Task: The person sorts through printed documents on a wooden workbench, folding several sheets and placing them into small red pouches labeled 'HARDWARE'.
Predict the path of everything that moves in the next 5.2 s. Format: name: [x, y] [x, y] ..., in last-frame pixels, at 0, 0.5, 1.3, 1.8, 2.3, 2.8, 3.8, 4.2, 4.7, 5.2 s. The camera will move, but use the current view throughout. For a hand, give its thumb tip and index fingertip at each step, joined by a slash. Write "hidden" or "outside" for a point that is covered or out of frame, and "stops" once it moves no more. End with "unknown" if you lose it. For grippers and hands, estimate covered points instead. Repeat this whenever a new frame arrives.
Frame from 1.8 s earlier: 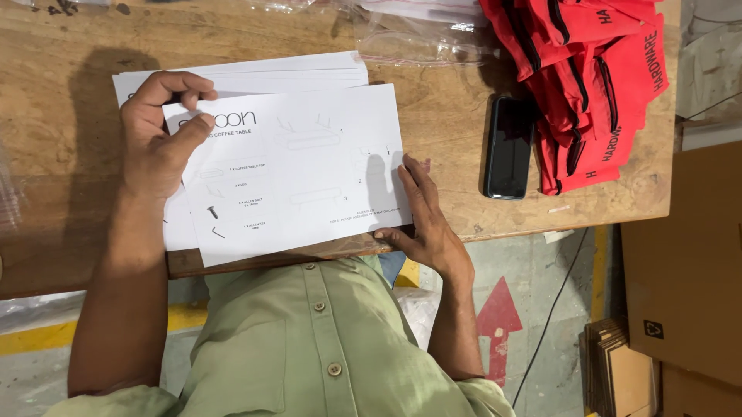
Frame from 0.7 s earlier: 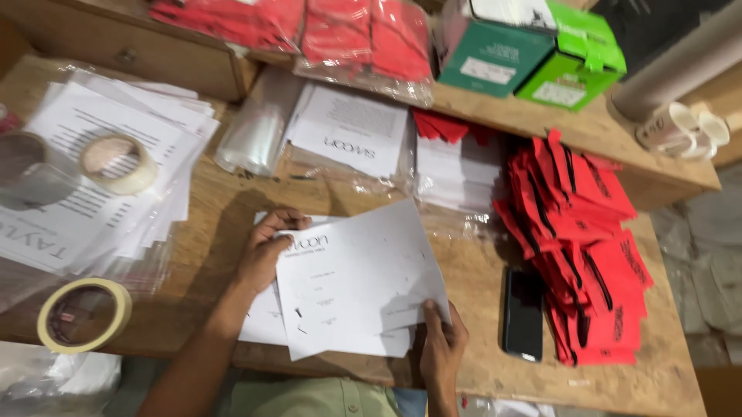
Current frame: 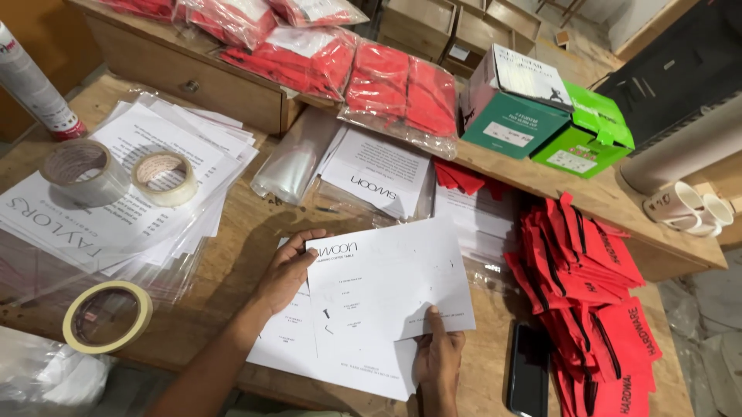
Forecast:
white Swoon instruction sheet: [388, 284] [392, 287] [348, 281] [335, 284] [331, 283] [327, 286] [335, 306] stops
left hand: [316, 251]/[326, 235] [317, 247]/[325, 219] [302, 235]/[309, 221] [298, 234]/[310, 222] [305, 240]/[311, 226] [306, 241]/[309, 225] [315, 247]/[321, 226] stops
right hand: [433, 311]/[432, 306] [438, 311]/[436, 303] [393, 338]/[371, 291] [348, 344]/[334, 305] [342, 353]/[325, 311] [324, 359]/[332, 310] [329, 285]/[357, 245] [333, 282]/[360, 249] [341, 334]/[368, 295] [342, 320]/[370, 281]

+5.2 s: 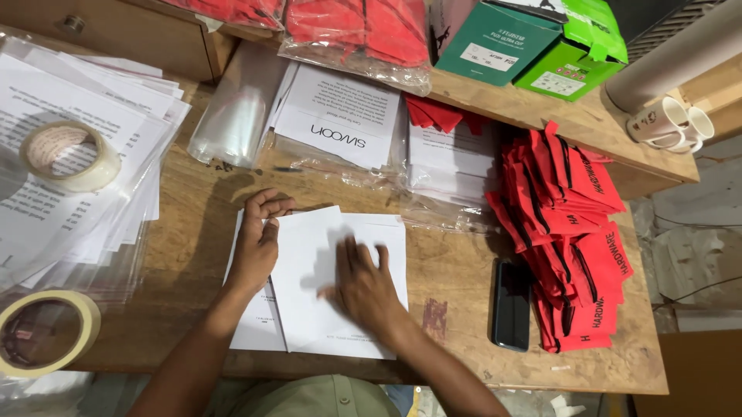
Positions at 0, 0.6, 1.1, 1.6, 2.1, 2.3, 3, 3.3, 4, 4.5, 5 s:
white Swoon instruction sheet: [311, 276] [311, 274] [328, 217] [308, 237] [303, 241] [303, 241] [305, 238] [306, 236] [297, 237] [294, 233] [307, 235]
left hand: [275, 221]/[279, 192] [278, 215]/[270, 182] [339, 297]/[341, 265] [309, 302]/[305, 283] [312, 305]/[302, 286] [313, 306]/[306, 285] [318, 296]/[312, 280] [323, 288]/[311, 282] [334, 288]/[322, 286] [337, 285]/[314, 291] [325, 249]/[299, 254]
right hand: [320, 289]/[345, 243] [340, 243]/[333, 233] [365, 238]/[366, 231] [341, 278]/[320, 255] [336, 285]/[314, 265] [335, 289]/[314, 266] [353, 277]/[341, 235] [380, 251]/[370, 228] [362, 298]/[349, 268] [360, 289]/[349, 259] [350, 261]/[337, 228]

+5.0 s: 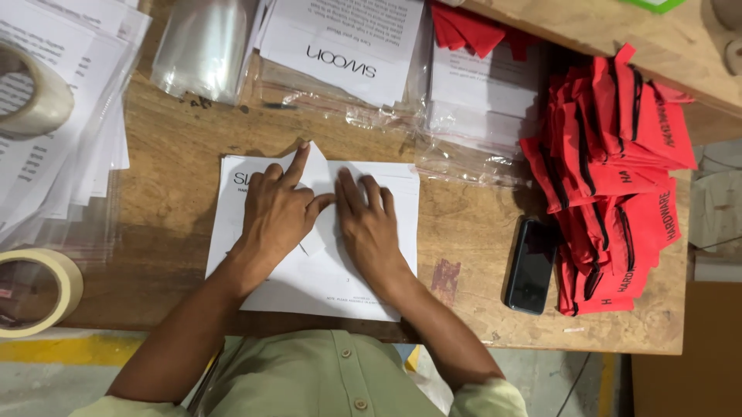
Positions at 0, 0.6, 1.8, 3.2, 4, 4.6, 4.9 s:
white Swoon instruction sheet: [311, 185] [300, 174] [289, 143] [172, 155] [352, 233] [405, 217] [401, 202]
red HARDWARE zip pouch: hidden hidden [455, 106] [301, 234] [251, 231] [271, 228] [274, 230]
left hand: [331, 202]/[302, 205] [308, 206]/[306, 195] [266, 161]/[267, 142] [202, 210]/[141, 182] [315, 243]/[293, 195] [346, 249]/[342, 223] [341, 236]/[337, 230]
right hand: [359, 217]/[346, 179] [311, 178]/[321, 122] [436, 145]/[439, 149] [332, 203]/[361, 148] [373, 235]/[385, 194] [400, 254]/[402, 232] [369, 248]/[393, 212]

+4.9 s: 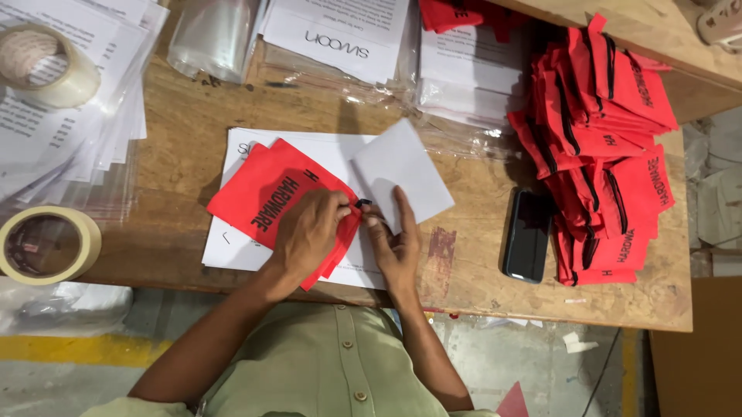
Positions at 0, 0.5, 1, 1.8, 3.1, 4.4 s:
white Swoon instruction sheet: [402, 176] [376, 156] [410, 162] [357, 238] [345, 238] hidden
red HARDWARE zip pouch: [282, 203] [283, 202] [283, 196] [271, 189] [280, 182] [496, 181]
left hand: [345, 209]/[341, 201] [315, 239]/[323, 225] [326, 216]/[315, 206] [329, 208]/[322, 208] [325, 209]/[332, 191] [368, 272]/[392, 264]
right hand: [373, 221]/[395, 188] [357, 195]/[376, 167] [383, 197]/[407, 176] [351, 271]/[340, 261] [359, 257]/[381, 213] [512, 216]/[547, 195]

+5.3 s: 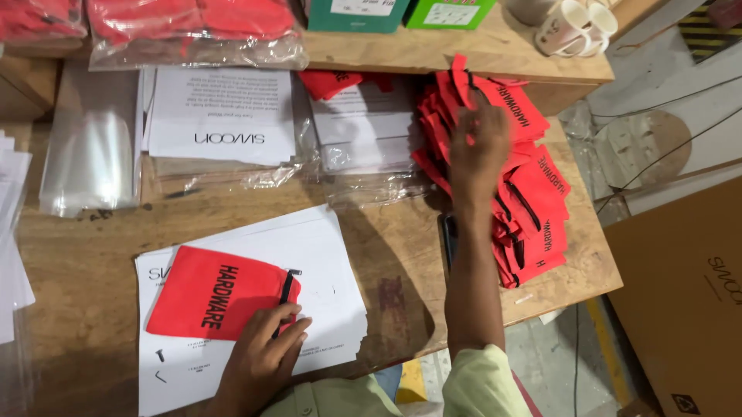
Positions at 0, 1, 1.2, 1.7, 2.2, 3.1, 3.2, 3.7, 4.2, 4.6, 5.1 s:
red HARDWARE zip pouch: [508, 112] [485, 123] stops
red HARDWARE zip pouch: [220, 295] [199, 297] [198, 300] [82, 328] stops
Swoon wood care leaflet: [223, 114] [236, 112] [252, 115] [256, 172] [232, 207] [258, 201] [266, 209] [290, 294] [221, 311] hidden hidden
white Swoon instruction sheet: [319, 284] [319, 284] [319, 284] [319, 284] [319, 284] [277, 315] [280, 322] [482, 221] [315, 296] [301, 311] [299, 300]
left hand: [303, 338]/[305, 321] [296, 334]/[297, 314] [286, 335]/[294, 315] [240, 300]/[234, 268] [237, 266]/[222, 247] [250, 281]/[251, 266] [253, 287]/[258, 271] [204, 339]/[220, 328] [198, 347]/[217, 336] [216, 314]/[196, 288] [225, 317]/[212, 303]
right hand: [459, 114]/[472, 91] [285, 153]/[298, 119] [308, 144]/[312, 113] [328, 205]/[316, 188] [333, 377]/[312, 323] [324, 305]/[315, 295] [314, 299]/[308, 286] [513, 299]/[517, 277] [388, 302]/[380, 285] [386, 308]/[376, 293] [387, 292]/[422, 251]

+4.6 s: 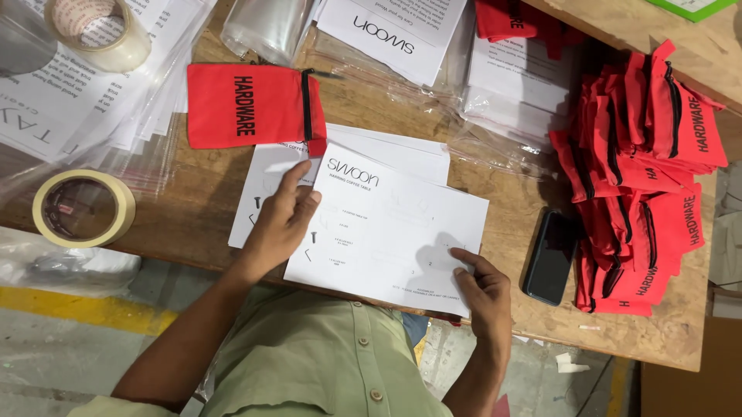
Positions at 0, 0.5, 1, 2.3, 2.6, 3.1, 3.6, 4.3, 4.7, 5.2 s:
white Swoon instruction sheet: [388, 232] [396, 221] [393, 247] [380, 215] [382, 215] [383, 215] [384, 213] [382, 214] [383, 218] [378, 210]
left hand: [317, 195]/[308, 164] [324, 202]/[319, 184] [312, 213]/[299, 197] [324, 149]/[321, 109] [324, 149]/[321, 112] [327, 148]/[324, 118] [328, 146]/[325, 121] [328, 145]/[320, 122] [331, 146]/[333, 126] [312, 151]/[315, 133]
right hand: [459, 271]/[454, 253] [472, 257]/[524, 237] [497, 249]/[509, 239] [466, 224]/[467, 229] [470, 219]/[469, 226] [470, 216]/[468, 226] [473, 215]/[469, 225] [472, 213]/[471, 223] [467, 214]/[484, 203] [440, 249]/[471, 234]

